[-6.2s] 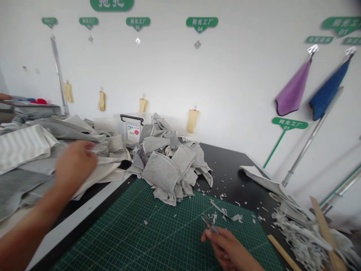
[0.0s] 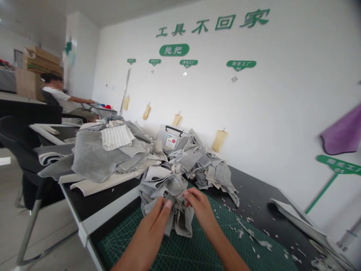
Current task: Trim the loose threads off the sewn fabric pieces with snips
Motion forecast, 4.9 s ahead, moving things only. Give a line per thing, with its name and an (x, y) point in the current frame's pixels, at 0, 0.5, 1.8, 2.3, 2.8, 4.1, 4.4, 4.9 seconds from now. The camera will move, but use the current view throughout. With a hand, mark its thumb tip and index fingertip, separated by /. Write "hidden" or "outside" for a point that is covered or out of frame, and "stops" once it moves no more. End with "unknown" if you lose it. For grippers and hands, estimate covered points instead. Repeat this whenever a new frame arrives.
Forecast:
small thread snips: (165, 202) (207, 229) hidden hidden (263, 260) outside outside outside
bunch of grey fabric pieces: (164, 197) (172, 202) stops
grey hemmed cloth: hidden hidden (171, 184) (177, 185) (183, 189) (236, 267) (255, 269) outside
left hand: (168, 204)/(169, 205) (207, 239)/(207, 237) (217, 215)/(217, 213) (181, 189)/(179, 177) (184, 163)/(183, 154) (215, 218)/(216, 215) (228, 238)/(231, 236) (232, 241)/(230, 238)
right hand: (186, 192)/(184, 197) (208, 239)/(197, 233) unknown

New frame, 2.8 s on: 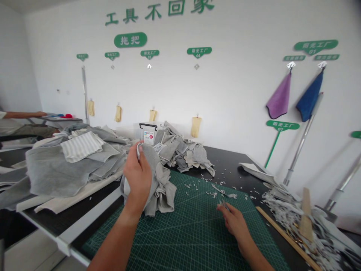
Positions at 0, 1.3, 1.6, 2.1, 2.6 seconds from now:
small thread snips: (225, 205) (223, 212) (232, 209) (242, 204) (224, 210)
grey hemmed cloth: (146, 172) (205, 216) (218, 212) (218, 223) (225, 240)
left hand: (142, 151)/(143, 144) (189, 189)/(191, 187) (199, 200)/(202, 198) (202, 201)/(202, 199) (215, 212)/(215, 211)
right hand: (218, 205)/(220, 212) (217, 212)/(217, 213) (227, 203)/(223, 205) (234, 202)/(235, 207) (216, 209)/(220, 218)

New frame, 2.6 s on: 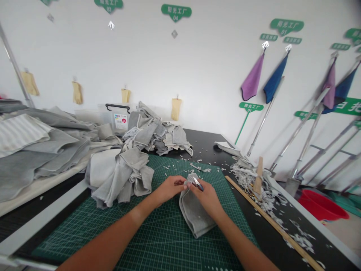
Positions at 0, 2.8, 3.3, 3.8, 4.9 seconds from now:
small thread snips: (197, 184) (305, 167) (263, 188) (235, 202) (174, 167)
grey hemmed cloth: (197, 209) (214, 173) (195, 216) stops
left hand: (189, 187)/(190, 186) (145, 135)/(147, 136) (139, 218)/(136, 226) (158, 172)/(159, 174) (165, 166)/(166, 167)
right hand: (191, 184)/(194, 191) (283, 157)/(298, 176) unknown

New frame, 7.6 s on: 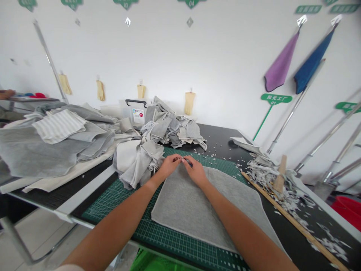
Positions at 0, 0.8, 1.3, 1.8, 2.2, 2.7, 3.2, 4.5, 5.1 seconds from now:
small thread snips: (188, 162) (189, 162) (187, 163) (188, 162) (189, 162) (192, 159) (211, 160) hidden (248, 177)
grey hemmed cloth: (209, 207) (209, 207) (209, 207) (209, 206) (209, 208) (209, 206) (202, 204) (208, 209) (210, 208)
left hand: (182, 159)/(184, 160) (184, 160)/(184, 163) (182, 160)/(184, 162) (182, 160)/(184, 162) (183, 161)/(184, 163) (179, 160)/(181, 160) (170, 163)/(175, 159) (226, 177)/(225, 177) (229, 175)/(227, 178)
right hand: (185, 161)/(182, 160) (186, 159)/(184, 165) (184, 161)/(181, 162) (185, 160)/(182, 162) (187, 159)/(184, 164) (189, 156)/(186, 161) (206, 161)/(207, 165) (238, 182)/(246, 192) (241, 179)/(241, 178)

